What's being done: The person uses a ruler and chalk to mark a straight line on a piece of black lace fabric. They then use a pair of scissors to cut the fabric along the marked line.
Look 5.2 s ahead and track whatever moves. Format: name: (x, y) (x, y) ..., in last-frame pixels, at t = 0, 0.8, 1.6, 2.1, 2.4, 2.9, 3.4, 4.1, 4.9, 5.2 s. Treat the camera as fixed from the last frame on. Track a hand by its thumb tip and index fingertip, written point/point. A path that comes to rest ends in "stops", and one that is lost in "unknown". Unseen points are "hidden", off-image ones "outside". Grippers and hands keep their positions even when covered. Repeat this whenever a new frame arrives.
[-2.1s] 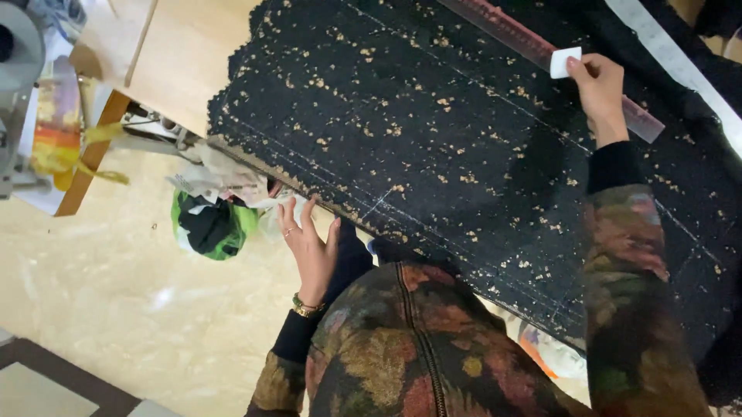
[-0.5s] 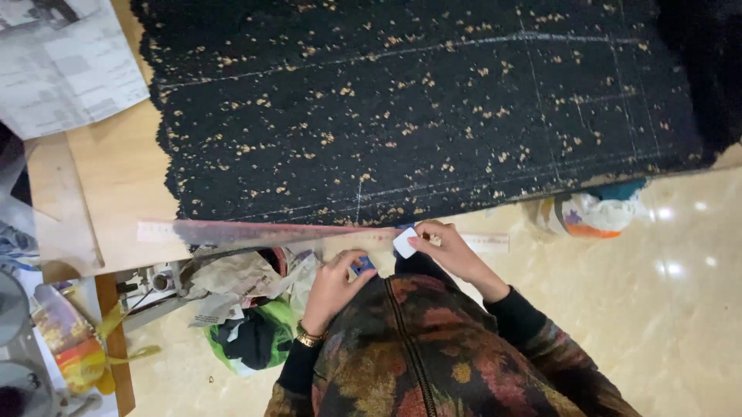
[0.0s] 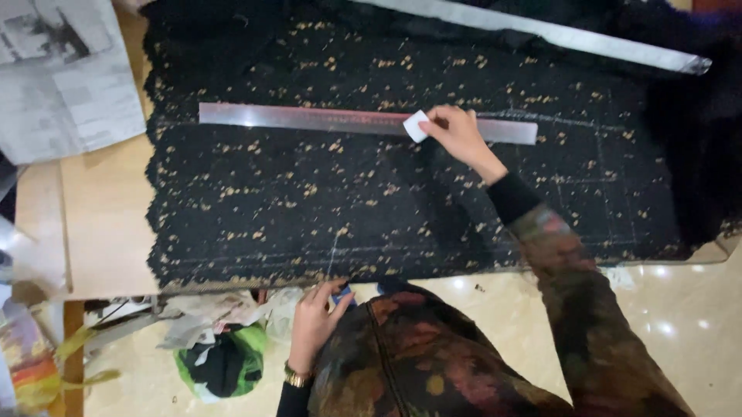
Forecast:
clear red plastic ruler: (368, 123) (369, 84) (348, 269) (335, 287) (332, 287) (348, 146) (363, 64) (348, 68) stops
white square tailor's chalk: (416, 126) (415, 78) (403, 263) (389, 284) (390, 287) (412, 155) (410, 63) (404, 60) stops
left hand: (350, 296)/(343, 283) (369, 286)/(361, 275) (275, 291)/(237, 286) (274, 305)/(242, 293) (275, 309)/(250, 296) (261, 337)/(253, 326) (275, 333)/(267, 325) (306, 296)/(298, 292) (320, 294)/(310, 288) (320, 288)/(311, 283)
right hand: (421, 122)/(427, 130) (418, 76)/(421, 79) (407, 258)/(413, 258) (393, 279)/(400, 279) (395, 281)/(401, 283) (421, 148)/(425, 154) (416, 57)/(418, 55) (433, 49)/(434, 45) (590, 19)/outside (599, 20)/(602, 19)

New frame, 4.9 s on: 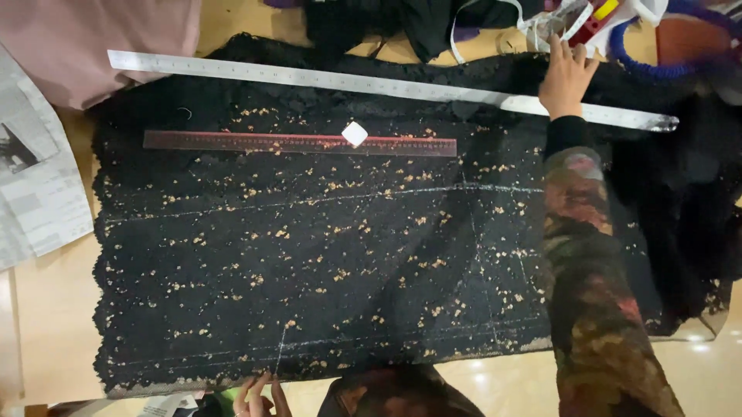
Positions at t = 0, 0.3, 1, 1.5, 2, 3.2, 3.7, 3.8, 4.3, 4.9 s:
large tailor's scissors: hidden hidden hidden hidden (506, 31) outside outside outside outside outside
left hand: (277, 381)/(267, 376) (278, 373)/(269, 368) (283, 379)/(274, 370) (284, 388)/(274, 382) (282, 382)/(276, 375) (425, 384)/(421, 401) (559, 406)/(558, 407) (580, 397)/(577, 399) (613, 390)/(598, 379) (571, 346)/(574, 337)
right hand: (548, 76)/(553, 34) (553, 83)/(555, 83) (509, 62)/(501, 60) (480, 75)/(480, 60) (511, 38)/(514, 22) outside/(442, 414) outside outside outside outside

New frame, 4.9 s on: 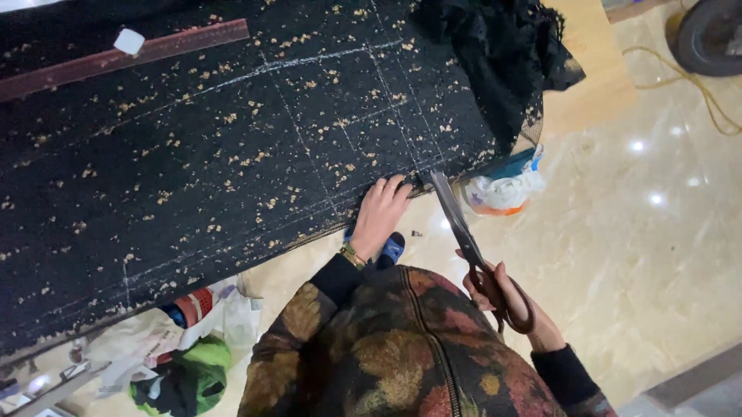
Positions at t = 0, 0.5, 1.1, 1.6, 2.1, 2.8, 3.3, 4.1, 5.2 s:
large tailor's scissors: (475, 257) (475, 266) (485, 268) (469, 272) (460, 266) (454, 231) (452, 232) (439, 205) (428, 176)
black lace fabric with gold specks: (209, 145) (209, 145) (221, 149) stops
left hand: (409, 198)/(407, 188) (412, 199)/(406, 196) (418, 199)/(407, 195) (407, 197)/(407, 198) stops
right hand: (498, 255)/(460, 277) (502, 273)/(459, 294) (509, 275)/(470, 273) (495, 286)/(461, 277) (479, 278)/(457, 260) (458, 241)/(451, 222) (452, 237)/(441, 246) (436, 204)/(432, 229) (426, 171)/(422, 197)

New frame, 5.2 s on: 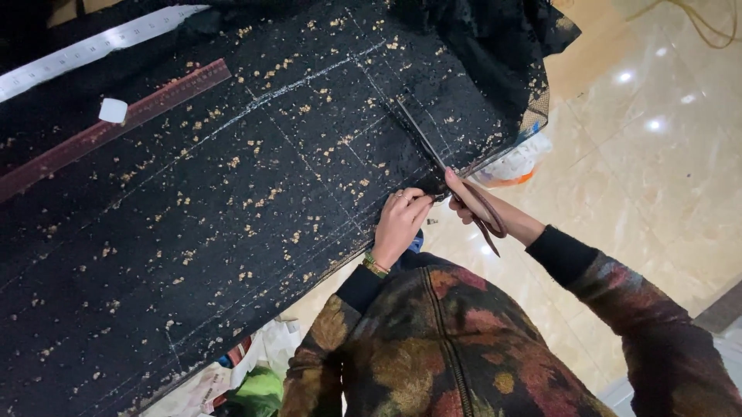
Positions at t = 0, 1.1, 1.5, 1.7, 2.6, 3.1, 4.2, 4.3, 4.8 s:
large tailor's scissors: (446, 173) (430, 153) (420, 134) (420, 133) (421, 128) (457, 155) (412, 128) (412, 130) (437, 149)
left hand: (433, 204)/(429, 204) (431, 206)/(432, 202) (430, 206)/(433, 201) (429, 206)/(433, 202) (427, 202)/(432, 199) (347, 189)/(349, 189) (332, 203)/(338, 204) (335, 203)/(341, 205) (325, 202)/(328, 204)
right hand: (444, 169)/(444, 194) (427, 156)/(430, 180) (417, 135)/(421, 153) (415, 134)/(423, 147) (421, 127)/(422, 143) (462, 146)/(458, 184) (418, 123)/(398, 149) (411, 120)/(393, 141) (445, 139)/(426, 159)

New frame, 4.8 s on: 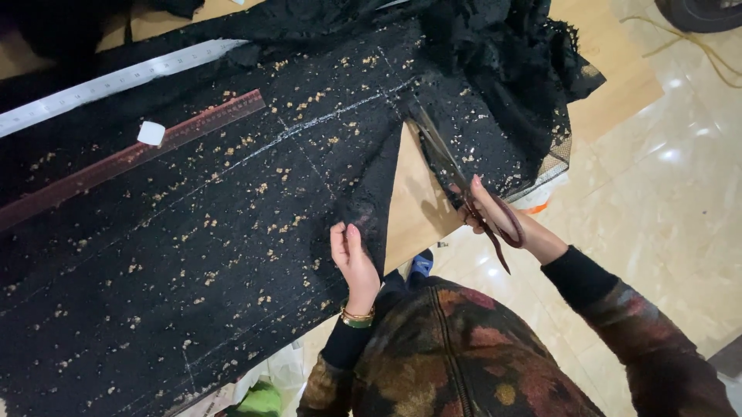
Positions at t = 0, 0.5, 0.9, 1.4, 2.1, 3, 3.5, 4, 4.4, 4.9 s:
large tailor's scissors: (463, 185) (444, 168) (438, 162) (437, 161) (438, 164) (432, 158) (433, 158) (431, 157) (452, 160) (510, 169)
black lace fabric with gold specks: (255, 214) (254, 213) (255, 211) (256, 212) (257, 213) (256, 212) (256, 213) (257, 212) (255, 215) (296, 218)
left hand: (349, 230)/(352, 231) (346, 233)/(353, 234) (390, 231)/(390, 234) (391, 232)/(395, 233) (345, 238)/(352, 236) (353, 235)/(359, 237) (355, 236)/(363, 236) (361, 236)/(366, 237) (396, 231)/(399, 234) (461, 236)/(459, 233)
right hand: (473, 177)/(450, 193) (452, 157)/(424, 178) (430, 158)/(428, 169) (433, 157)/(430, 182) (439, 156)/(426, 180) (426, 149)/(422, 175) (428, 147)/(422, 176) (425, 147)/(426, 179) (457, 147)/(440, 184) (523, 151)/(526, 189)

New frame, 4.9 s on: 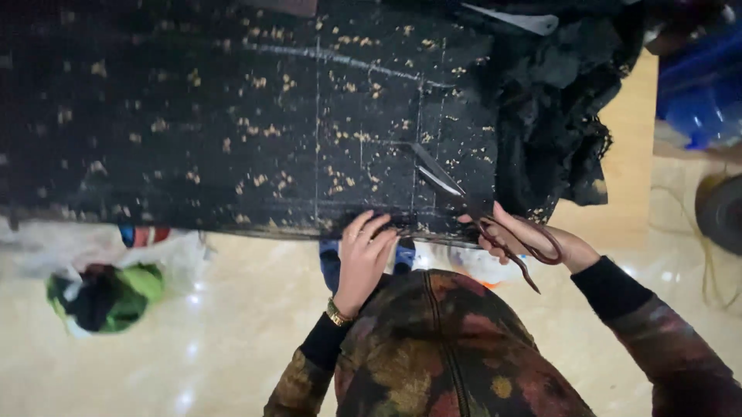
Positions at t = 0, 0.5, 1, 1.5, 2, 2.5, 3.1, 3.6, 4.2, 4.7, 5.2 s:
large tailor's scissors: (473, 207) (496, 234) (483, 229) (478, 224) (456, 229) (454, 216) (432, 217) (442, 213) (428, 217) (399, 216) (390, 212)
black lace fabric with gold specks: (267, 122) (352, 134) (353, 133) (354, 134) (358, 129) (358, 134) (353, 138) (352, 133) (351, 127) stops
left hand: (394, 236)/(395, 232) (389, 248)/(371, 241) (396, 227)/(386, 228) (401, 225)/(393, 230) (404, 225)/(389, 222) (407, 222)/(397, 234) (409, 224)/(400, 223) (410, 223)/(394, 222) (347, 224)/(339, 222) (339, 228)/(338, 225) (339, 227)/(336, 223)
right hand: (493, 198)/(474, 235) (500, 226)/(510, 255) (486, 237)/(468, 225) (477, 232)/(461, 233) (454, 232)/(470, 244) (457, 220)/(449, 215) (429, 224)/(449, 235) (446, 217)/(459, 227) (429, 219)/(422, 220) (403, 219)/(400, 212) (388, 225)/(394, 219)

